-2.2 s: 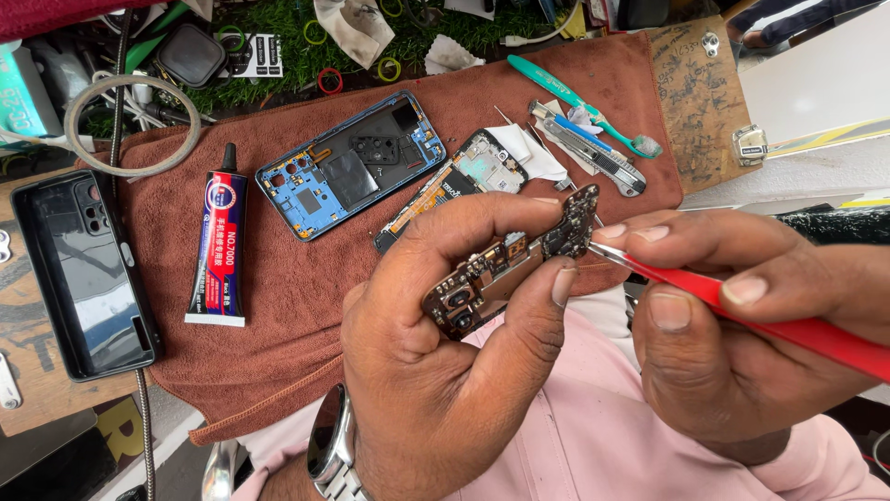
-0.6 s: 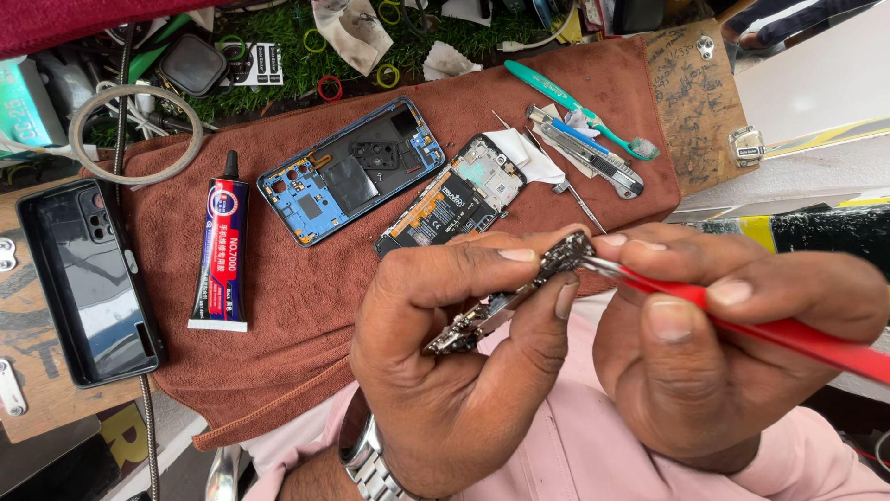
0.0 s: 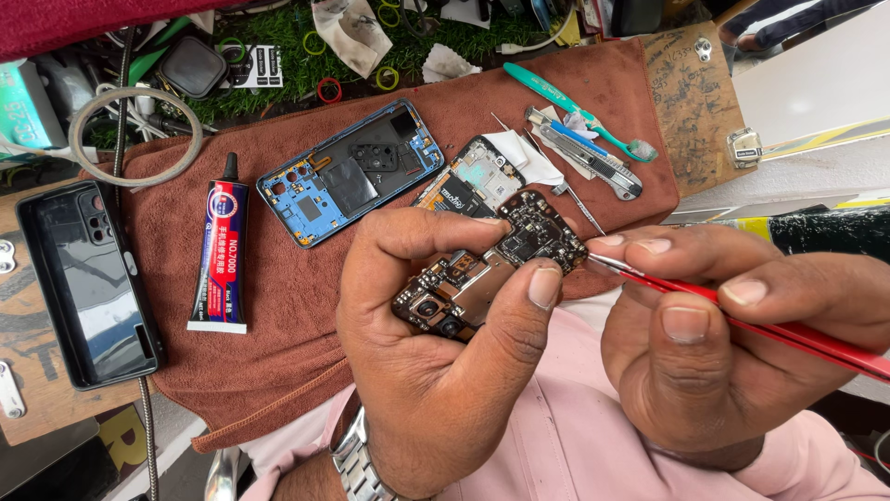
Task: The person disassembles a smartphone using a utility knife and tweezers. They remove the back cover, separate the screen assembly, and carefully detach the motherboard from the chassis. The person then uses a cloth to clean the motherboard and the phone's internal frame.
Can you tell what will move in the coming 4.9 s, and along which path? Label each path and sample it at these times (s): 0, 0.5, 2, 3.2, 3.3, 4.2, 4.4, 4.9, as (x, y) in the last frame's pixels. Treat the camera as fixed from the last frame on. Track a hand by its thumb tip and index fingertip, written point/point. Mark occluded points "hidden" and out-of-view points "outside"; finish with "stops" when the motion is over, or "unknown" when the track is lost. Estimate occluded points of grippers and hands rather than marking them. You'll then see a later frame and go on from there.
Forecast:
phone motherboard: (489, 269) (503, 274) (522, 286) (521, 286) (521, 283) (497, 245) (496, 247) (484, 254)
red tweezers: (751, 317) (748, 352) (712, 353) (718, 345) (719, 343) (737, 342) (737, 345) (726, 344)
left hand: (540, 283)/(481, 239) (552, 288)/(487, 249) (575, 300)/(559, 225) (572, 300)/(561, 231) (577, 297)/(560, 225) (546, 256)/(482, 193) (542, 277)/(481, 208) (544, 264)/(453, 174)
right hand: (694, 301)/(743, 281) (689, 307)/(750, 297) (638, 308)/(720, 306) (658, 308)/(705, 290) (659, 306)/(707, 288) (643, 286)/(718, 269) (641, 287)/(702, 274) (627, 290)/(685, 280)

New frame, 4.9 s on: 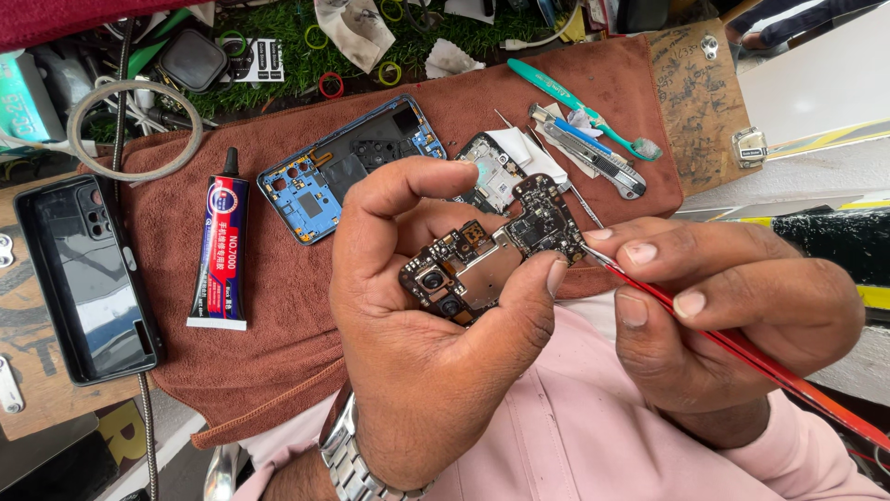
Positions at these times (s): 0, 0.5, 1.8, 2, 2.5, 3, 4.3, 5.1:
phone motherboard: (491, 255) (500, 267) (520, 264) (526, 269) stops
red tweezers: (737, 348) (731, 353) (724, 367) (722, 364) (719, 365) (712, 357) (697, 372) (692, 371)
left hand: (552, 265)/(460, 172) (549, 277)/(442, 192) (581, 284)/(512, 170) (587, 293)/(541, 193) (594, 298)/(553, 197) (589, 282)/(551, 192) (569, 280)/(554, 234) (569, 278)/(554, 233)
right hand: (636, 292)/(695, 282) (620, 294)/(680, 286) (641, 299)/(728, 313) (650, 305)/(738, 322) (650, 305)/(739, 319) (645, 301)/(733, 311) (596, 311)/(656, 293) (592, 307)/(655, 294)

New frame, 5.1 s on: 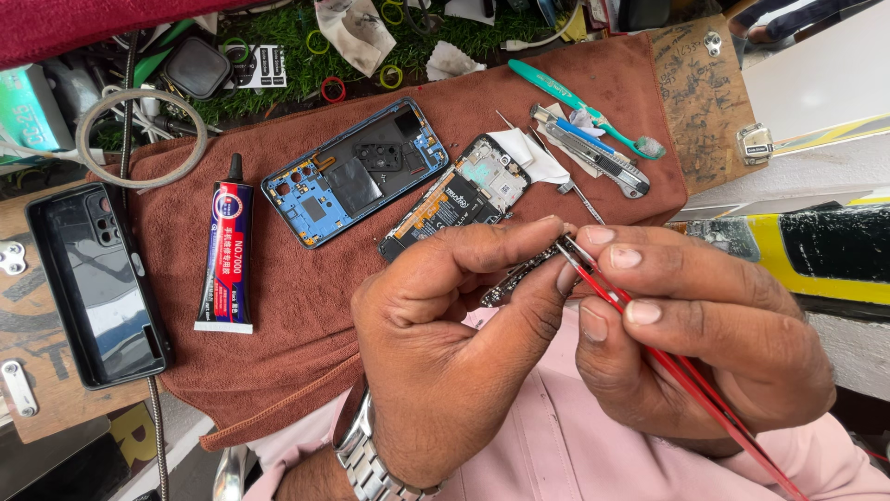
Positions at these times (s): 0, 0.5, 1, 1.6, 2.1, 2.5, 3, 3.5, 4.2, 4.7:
phone motherboard: (523, 271) (522, 272) (516, 273) (513, 274) (514, 269) (513, 269) (514, 269) (513, 267) (505, 264) (495, 244)
red tweezers: (687, 373) (690, 369) (681, 365) (681, 367) (686, 364) (677, 358) (679, 361) (670, 358) (625, 370) (662, 352)
left hand: (562, 280)/(546, 234) (557, 277)/(546, 234) (552, 276)/(542, 233) (549, 275)/(544, 235) (551, 273)/(542, 232) (550, 271)/(541, 232) (552, 270)/(543, 230) (551, 269)/(542, 229) (542, 255)/(529, 217) (532, 245)/(519, 199)
right hand: (586, 308)/(648, 295) (589, 307)/(648, 288) (583, 308)/(640, 289) (584, 307)/(636, 291) (589, 300)/(639, 284) (581, 300)/(635, 283) (583, 297)/(631, 284) (578, 299)/(623, 284) (551, 295)/(599, 298) (577, 294)/(627, 277)

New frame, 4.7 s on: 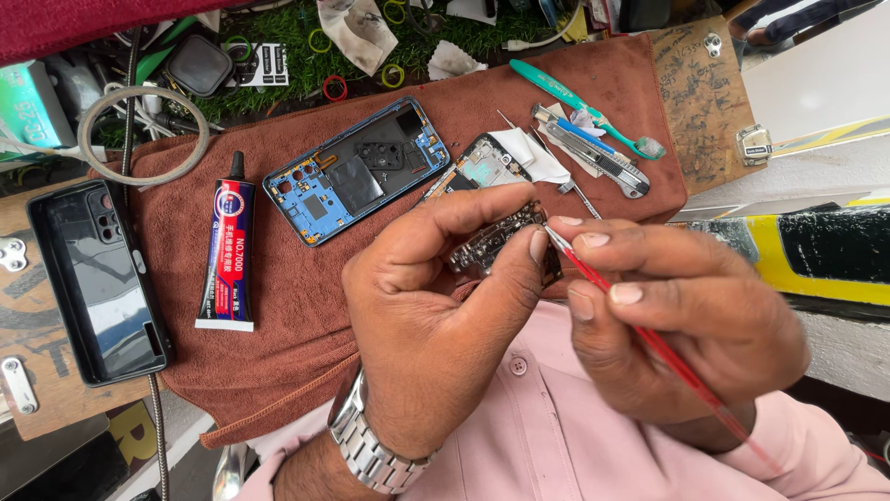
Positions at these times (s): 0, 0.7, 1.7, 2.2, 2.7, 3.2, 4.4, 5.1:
phone motherboard: (498, 241) (511, 260) (510, 273) (515, 272) (521, 262) (516, 256) (503, 225) (474, 195)
red tweezers: (662, 348) (731, 271) (739, 282) (744, 294) (729, 292) (719, 292) (718, 249) (544, 168)
left hand: (534, 242)/(522, 197) (553, 281)/(546, 206) (564, 294)/(563, 216) (575, 288)/(571, 205) (567, 273)/(555, 215) (563, 268)/(546, 209) (501, 202)/(503, 145) (444, 174)/(454, 127)
right hand: (578, 291)/(628, 274) (646, 275)/(678, 250) (656, 292)/(686, 272) (655, 292)/(686, 270) (642, 273)/(676, 259) (631, 273)/(667, 254) (668, 212)/(672, 186) (543, 183)/(541, 149)

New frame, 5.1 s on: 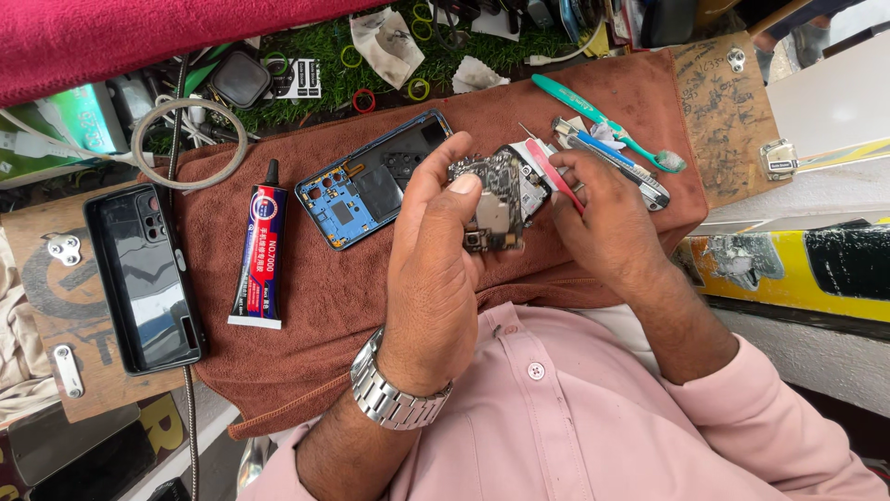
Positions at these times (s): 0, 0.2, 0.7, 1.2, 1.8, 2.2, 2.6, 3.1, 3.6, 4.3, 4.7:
phone motherboard: (488, 205) (478, 224) (469, 248) (465, 265) (416, 206) (404, 191) (406, 185) (410, 185) (390, 189) stops
red tweezers: (559, 181) (571, 166) (570, 177) (568, 188) (584, 142) (659, 133) (654, 160) (655, 171) (655, 175) (804, 212) (776, 284)
phone chassis with battery: (526, 192) (526, 192) (526, 192) (526, 192) (526, 192) (526, 192) (526, 192) (526, 192) (529, 189) (674, 190) (656, 239)
left hand: (460, 184)/(471, 141) (417, 172)/(504, 142) (354, 163)/(552, 140) (387, 173)/(552, 138) (255, 167)/(247, 122) (411, 220)/(389, 149) (407, 222)/(383, 152) (418, 213)/(385, 151) (496, 269)/(485, 178) (541, 262)/(536, 166) (564, 311)/(566, 186)
right hand: (558, 195)/(556, 162) (573, 184)/(570, 153) (526, 191)/(538, 170) (532, 181)/(549, 158) (583, 172)/(600, 138) (658, 133)/(666, 105) (624, 167)/(657, 152) (627, 171)/(657, 161) (675, 160)/(664, 159) (744, 209)/(781, 191) (694, 253)/(761, 243)

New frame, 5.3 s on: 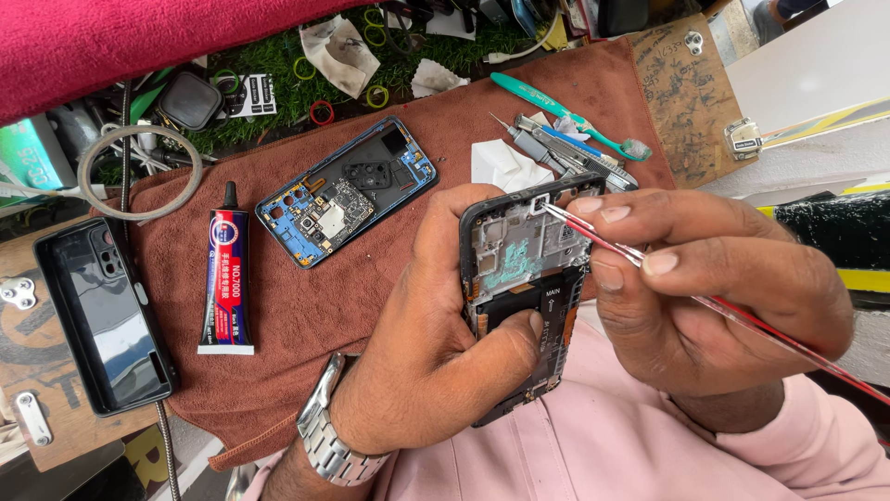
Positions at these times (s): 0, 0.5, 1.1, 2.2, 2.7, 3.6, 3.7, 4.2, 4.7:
red tweezers: (716, 303) (715, 303) (709, 305) (566, 272) (570, 220) (597, 219) (606, 227) (627, 220) (624, 220)
phone chassis with battery: (528, 295) (530, 291) (526, 290) (412, 254) (440, 235) stops
folded white tissue: (508, 166) (508, 166) (508, 166) (508, 166) (508, 166) (499, 189) (486, 224) (485, 231) (506, 237)
left hand: (524, 322)/(505, 208) (532, 318)/(507, 205) (532, 315)/(506, 202) (426, 237)/(415, 191) (443, 245)/(429, 180) (461, 239)/(445, 178) (484, 250)/(472, 183) (518, 256)/(505, 196) (503, 228)/(498, 213)
right hand: (606, 257)/(667, 243) (608, 253)/(670, 244) (606, 255)/(663, 249) (556, 265)/(546, 266) (533, 218)/(544, 210) (548, 220)/(562, 210) (570, 235)/(589, 220) (597, 229)/(612, 218) (606, 225)/(613, 212)

